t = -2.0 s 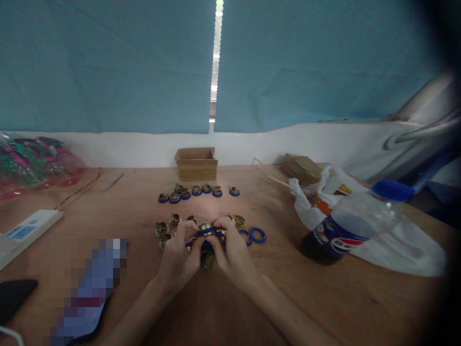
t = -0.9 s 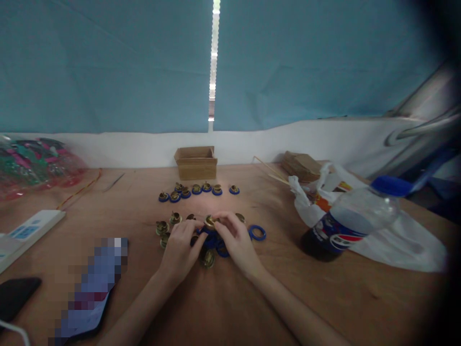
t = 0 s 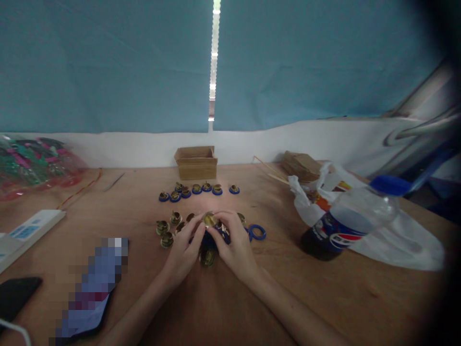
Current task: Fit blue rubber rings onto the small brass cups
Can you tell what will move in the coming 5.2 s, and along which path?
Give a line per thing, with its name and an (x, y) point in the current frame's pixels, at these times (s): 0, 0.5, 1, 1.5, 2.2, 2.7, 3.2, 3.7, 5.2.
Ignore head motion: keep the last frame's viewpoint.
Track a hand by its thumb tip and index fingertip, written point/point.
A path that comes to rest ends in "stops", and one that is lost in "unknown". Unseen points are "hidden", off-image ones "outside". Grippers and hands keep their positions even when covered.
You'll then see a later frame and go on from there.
small brass cup: (209, 220) (208, 221) (211, 227) (205, 224) (207, 224) (192, 222) hidden hidden hidden
small brass cup: (234, 187) (234, 187) (234, 187) (234, 187) (234, 187) (234, 187) (234, 187) (233, 188) (203, 231)
blue rubber ring: (234, 191) (234, 191) (234, 191) (234, 191) (234, 191) (234, 191) (234, 191) (232, 191) (202, 226)
left hand: (203, 225)/(211, 214) (203, 225)/(202, 216) (210, 235)/(208, 214) (203, 230)/(204, 216) (206, 234)/(208, 215) (197, 225)/(198, 212) (201, 228)/(208, 215) (196, 223)/(203, 215) (214, 239)/(213, 217)
right hand: (213, 226)/(212, 219) (214, 225)/(211, 220) (217, 226)/(208, 217) (216, 228)/(206, 220) (210, 226)/(215, 240) (220, 221)/(220, 228) (238, 203)/(236, 204) (237, 184)/(235, 187) (216, 227)/(210, 222)

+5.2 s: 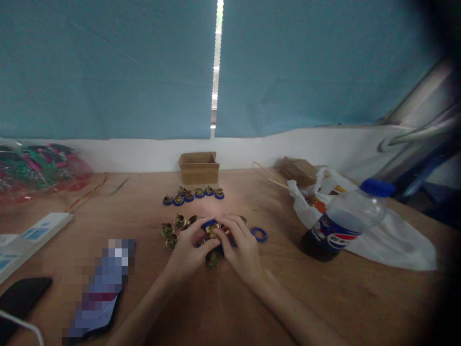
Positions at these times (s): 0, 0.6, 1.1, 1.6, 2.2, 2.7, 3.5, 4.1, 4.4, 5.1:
small brass cup: (211, 230) (212, 233) (209, 228) (211, 223) (221, 220) (222, 221) (210, 225) (211, 223) (206, 227) (201, 222)
left hand: (218, 240)/(217, 219) (215, 240)/(218, 221) (212, 236)/(214, 223) (208, 227)/(211, 217) (205, 232)/(205, 225) (201, 231)/(204, 223) (214, 233)/(213, 217) (210, 226)/(211, 215) (208, 233)/(210, 220) (198, 224)/(202, 216)
right hand: (220, 228)/(215, 223) (220, 230)/(217, 226) (218, 232)/(216, 234) (223, 222)/(218, 217) (223, 216)/(230, 225) (215, 226)/(230, 231) (215, 232)/(215, 239) (225, 222)/(229, 241) (226, 224)/(224, 230) (225, 190)/(221, 188)

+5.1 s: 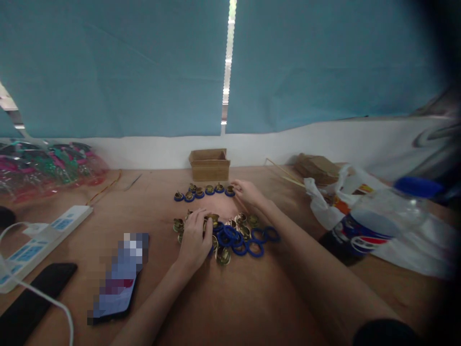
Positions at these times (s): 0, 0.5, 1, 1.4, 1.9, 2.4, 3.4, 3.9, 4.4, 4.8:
small brass cup: (230, 189) (225, 200) (222, 225) (225, 226) (227, 228) (225, 230) (225, 228) (225, 226) (228, 225) (234, 215)
blue rubber ring: (230, 193) (223, 204) (218, 222) (223, 221) (226, 224) (225, 227) (222, 231) (223, 231) (219, 234) (218, 228)
left hand: (209, 221)/(213, 213) (219, 219)/(218, 214) (223, 224)/(230, 214) (226, 230)/(229, 215) (232, 236)/(233, 221) (231, 238)/(234, 222) (231, 246)/(231, 224) (225, 232)/(223, 216) (220, 228)/(215, 229) (213, 220)/(208, 214)
right hand: (236, 188)/(231, 186) (231, 195)/(230, 198) (233, 224)/(229, 219) (231, 228)/(231, 219) (233, 229)/(232, 222) (234, 230)/(234, 229) (230, 237)/(231, 241) (234, 226)/(228, 226) (232, 224)/(233, 232) (240, 214)/(244, 225)

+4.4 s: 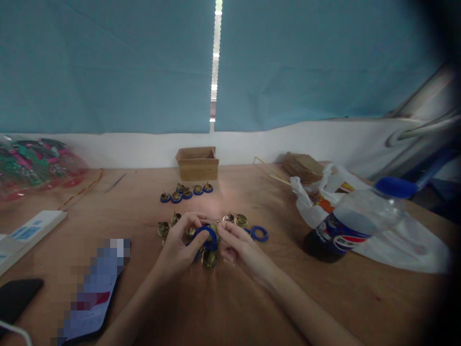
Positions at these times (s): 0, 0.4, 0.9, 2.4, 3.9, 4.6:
small brass cup: (214, 228) (221, 217) (212, 228) (211, 230) (204, 226) hidden
left hand: (206, 231)/(201, 232) (200, 223)/(195, 216) (208, 232)/(216, 225) (211, 232)/(213, 217) (206, 230)/(211, 218) (212, 236)/(217, 222)
right hand: (218, 227)/(220, 235) (227, 216)/(231, 226) (214, 243)/(212, 244) (212, 240)/(222, 245) (226, 218)/(227, 232) (226, 213)/(222, 213)

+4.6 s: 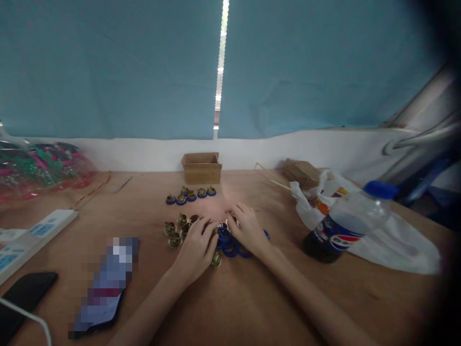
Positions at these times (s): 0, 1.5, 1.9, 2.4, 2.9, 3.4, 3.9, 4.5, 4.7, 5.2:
small brass cup: (211, 190) (213, 228) (214, 227) (215, 231) (215, 230) (215, 224) (215, 224) (217, 215) (219, 210) (210, 220)
blue rubber ring: (211, 193) (211, 223) (212, 223) (213, 226) (213, 226) (215, 228) (214, 229) (213, 227) hidden hidden
left hand: (216, 236)/(220, 223) (213, 225)/(204, 207) (214, 227)/(204, 203) (216, 231)/(210, 209) (214, 230)/(214, 217) (205, 229)/(206, 223) (207, 235)/(206, 228) (210, 229)/(209, 228) (211, 229)/(210, 222) (205, 218)/(209, 216)
right hand: (229, 214)/(225, 215) (219, 227)/(216, 221) (221, 229)/(218, 220) (223, 232)/(219, 225) (220, 230)/(219, 227) (219, 230)/(220, 223) (221, 231)/(221, 225) (225, 217)/(223, 222) (227, 218)/(221, 218) (219, 237)/(207, 234)

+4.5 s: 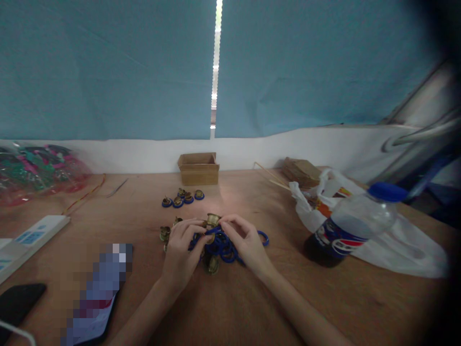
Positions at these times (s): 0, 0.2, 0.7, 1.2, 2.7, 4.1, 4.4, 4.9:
small brass cup: (213, 220) (215, 215) (206, 225) (209, 227) (207, 230) hidden hidden hidden
small brass cup: (198, 194) (198, 194) (198, 194) (198, 194) (198, 194) (199, 196) (205, 205) (210, 234)
blue rubber ring: (198, 197) (198, 197) (198, 197) (198, 197) (198, 197) (199, 199) (203, 210) (208, 230)
left hand: (206, 234)/(205, 233) (208, 234)/(206, 226) (201, 223)/(205, 220) (206, 232)/(207, 221) (205, 237)/(207, 220) (186, 219)/(191, 214) (193, 215)/(197, 214) (212, 235)/(215, 225)
right hand: (221, 222)/(219, 227) (223, 223)/(218, 223) (215, 244)/(202, 240) (216, 231)/(220, 241) (217, 224)/(225, 240) (198, 193)/(199, 188) (209, 200)/(208, 204) (218, 234)/(213, 225)

